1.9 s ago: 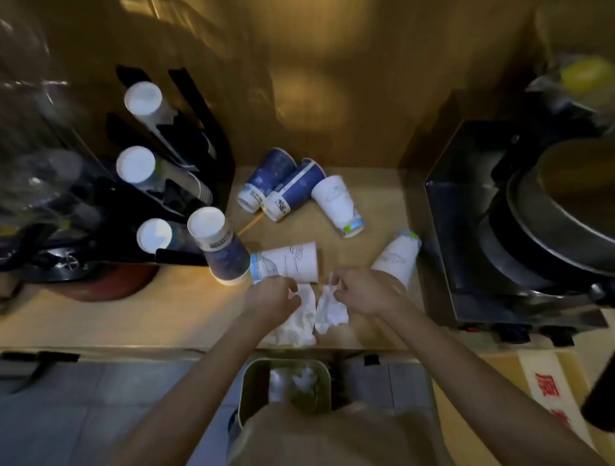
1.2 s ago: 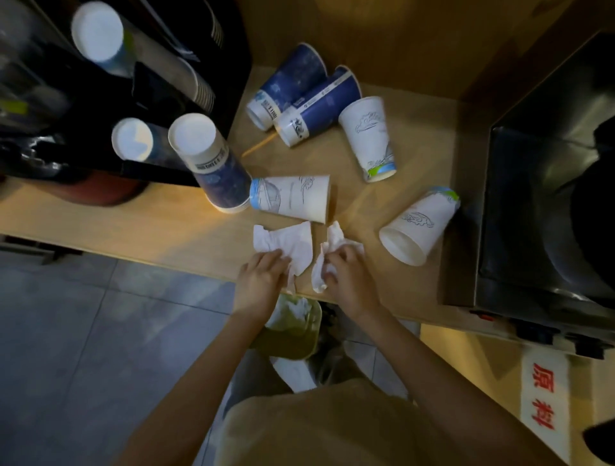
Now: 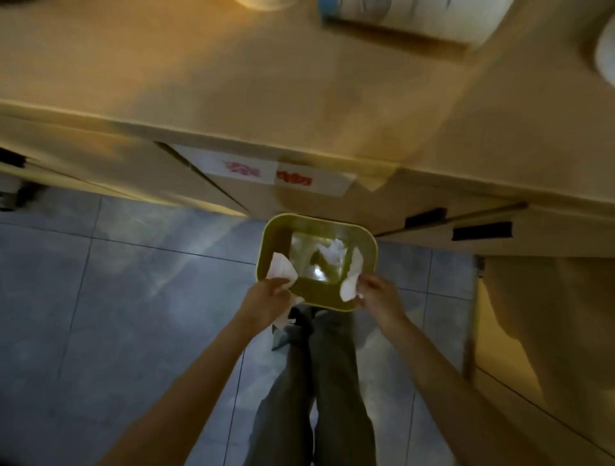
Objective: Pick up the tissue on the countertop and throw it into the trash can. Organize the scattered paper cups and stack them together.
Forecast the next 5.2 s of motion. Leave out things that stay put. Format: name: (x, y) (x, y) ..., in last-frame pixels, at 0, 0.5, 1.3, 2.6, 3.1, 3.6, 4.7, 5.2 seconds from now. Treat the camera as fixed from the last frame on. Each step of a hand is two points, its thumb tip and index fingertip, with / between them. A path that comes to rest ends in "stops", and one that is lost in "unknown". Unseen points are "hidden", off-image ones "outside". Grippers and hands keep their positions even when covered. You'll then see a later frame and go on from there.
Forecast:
crumpled white tissue: (283, 277) (298, 255) (311, 252) stops
crumpled white tissue: (353, 275) (327, 265) (338, 257) stops
white paper cup with blue base: (415, 17) (415, 17) (415, 17) outside outside outside outside outside
left hand: (295, 295)/(290, 282) (310, 274)/(308, 261) (335, 219)/(334, 236) (474, 13)/outside outside outside outside outside
right hand: (355, 284)/(347, 278) (329, 274)/(329, 262) (397, 218)/(385, 229) outside outside unknown

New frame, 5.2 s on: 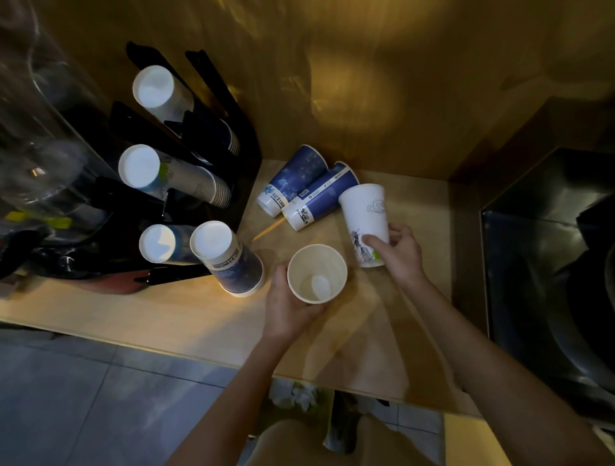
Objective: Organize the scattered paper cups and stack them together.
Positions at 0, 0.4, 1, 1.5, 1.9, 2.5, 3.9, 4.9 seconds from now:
white paper cup with blue base: (313, 282) (311, 284) (313, 280) (317, 279) (317, 279) (317, 279) (317, 279) (350, 254)
white paper cup with green and blue base: (366, 224) (340, 228) (317, 270) (317, 274) (317, 274) (317, 274) hidden hidden
dark blue paper cup: (292, 179) (292, 179) (292, 179) (292, 179) (295, 177) (295, 189) (392, 202) (424, 242)
dark blue paper cup with white stripe: (320, 195) (320, 195) (320, 195) (320, 195) (329, 192) (332, 211) (385, 236) (412, 267)
left hand: (331, 302)/(298, 265) (334, 302)/(300, 264) (331, 299)/(300, 263) (277, 272)/(286, 241) (300, 187)/(284, 168) (297, 204)/(279, 174) (404, 235)/(386, 177) (359, 278)/(367, 224)
right hand: (364, 238)/(388, 224) (321, 278)/(345, 223) (304, 301)/(324, 241) (356, 216)/(353, 211) (337, 184)/(338, 197) (341, 200)/(342, 205) (372, 248)/(400, 220) (400, 280)/(435, 252)

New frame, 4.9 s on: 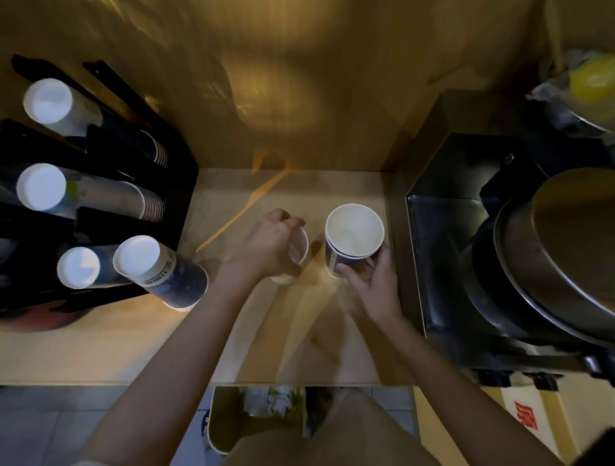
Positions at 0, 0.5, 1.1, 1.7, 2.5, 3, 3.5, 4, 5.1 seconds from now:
white paper cup with blue base: (290, 252) (280, 241) (267, 242) stops
dark blue paper cup: (161, 273) (161, 273) (160, 275) (181, 281) (211, 313) (253, 330) (376, 239) (371, 218) (349, 236)
dark blue paper cup with white stripe: hidden hidden hidden hidden hidden hidden (199, 300) (241, 309) (261, 339)
left hand: (299, 273)/(302, 220) (297, 267)/(285, 198) (176, 308)/(146, 288) (146, 309)/(161, 306) (150, 285)/(165, 291) (184, 301)/(200, 311) (138, 281)/(153, 278) (187, 303)/(200, 298) (218, 307)/(233, 319)
right hand: (339, 270)/(369, 238) (331, 281)/(370, 260) (150, 289)/(168, 230) (164, 282)/(188, 235) (211, 346)/(234, 260) (212, 364)/(221, 286) (343, 261)/(399, 179) (345, 241)/(397, 198) (240, 358)/(229, 284)

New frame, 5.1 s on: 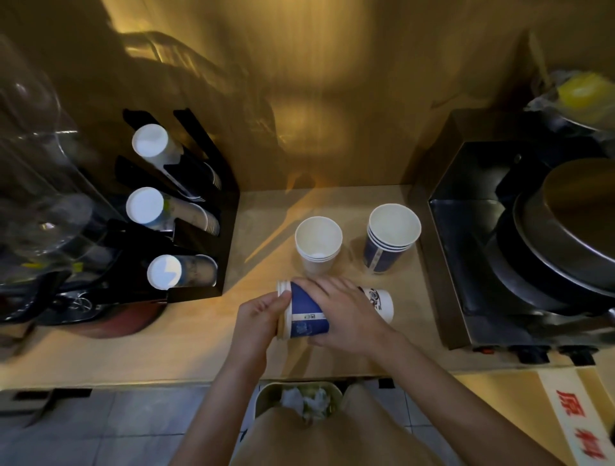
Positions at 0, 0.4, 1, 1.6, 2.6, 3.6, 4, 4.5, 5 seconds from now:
dark blue paper cup with white stripe: (334, 308) (355, 302) (428, 188) (404, 211) (400, 223) stops
white paper cup with ink drawing: hidden (283, 306) (296, 282) (321, 285) (293, 284) (315, 289) (313, 211) (321, 236) hidden
white paper cup with ink drawing: hidden hidden hidden hidden hidden (255, 235) (302, 133) (326, 197) (321, 229)
left hand: (290, 291)/(304, 299) (261, 289)/(272, 293) (262, 291)/(273, 291) (288, 294)/(296, 295) (272, 270)/(286, 275) (236, 203)/(233, 199) (326, 119)/(300, 93) (338, 218)/(331, 187) (330, 251)/(325, 224)
right hand: (306, 338)/(293, 275) (320, 330)/(312, 274) (407, 193)/(464, 155) (385, 233)/(426, 194) (290, 319)/(278, 249) (299, 307)/(302, 254) (298, 221)/(318, 166) (308, 241)/(330, 198) (313, 261)/(347, 209)

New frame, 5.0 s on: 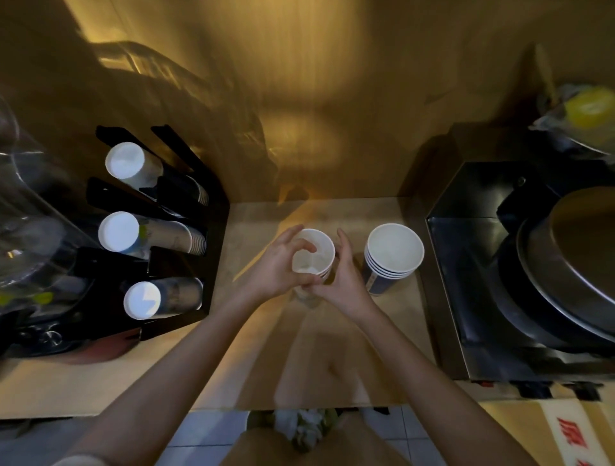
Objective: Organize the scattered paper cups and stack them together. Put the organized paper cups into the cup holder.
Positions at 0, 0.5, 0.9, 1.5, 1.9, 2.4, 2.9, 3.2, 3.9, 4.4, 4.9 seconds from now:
white paper cup with blue base: (310, 279) (310, 272) (297, 268) (135, 226) (52, 305) (120, 305) (149, 296) (159, 301) (147, 299) stops
dark blue paper cup with white stripe: (385, 270) (385, 270) (385, 270) (385, 270) (385, 270) (385, 270) (385, 270) (385, 270) (393, 264) (385, 256) (301, 207)
left hand: (320, 279)/(315, 249) (326, 290)/(304, 224) (314, 283)/(286, 216) (61, 288)/(60, 261) outside (111, 328)/(79, 285) (139, 316)/(121, 284) (141, 291)/(122, 267) (405, 274)/(392, 211) (402, 269)/(381, 204) (302, 260)/(262, 198)
right hand: (302, 288)/(339, 231) (326, 297)/(316, 298) (318, 248)/(284, 263) (101, 302)/(151, 231) (70, 348)/(105, 273) (103, 341)/(131, 286) (135, 330)/(136, 312) (205, 305)/(200, 304) (403, 282)/(370, 281) (402, 245)/(371, 255) (311, 206)/(270, 227)

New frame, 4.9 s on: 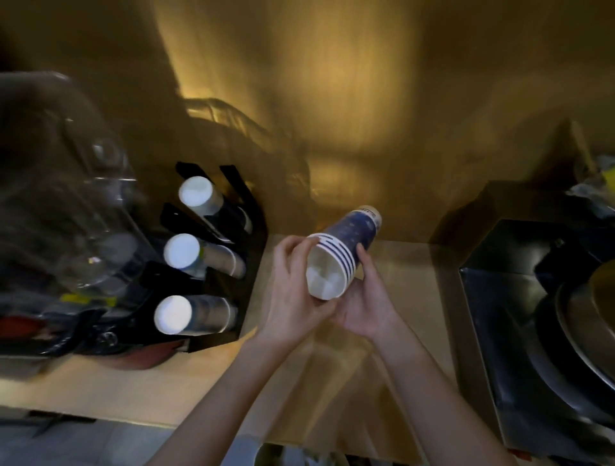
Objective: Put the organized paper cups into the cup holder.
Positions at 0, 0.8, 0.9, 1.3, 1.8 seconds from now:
dark blue paper cup with white stripe: (344, 247) (159, 132) (157, 135) (188, 179) (202, 190)
left hand: (343, 296)/(314, 236) (133, 127)/(85, 69) (133, 124)/(83, 61) (170, 176)/(154, 155) (197, 201)/(186, 191)
right hand: (353, 247)/(314, 262) (166, 199)/(187, 137) (158, 199)/(187, 143) (183, 220)/(207, 179) (218, 208)/(225, 196)

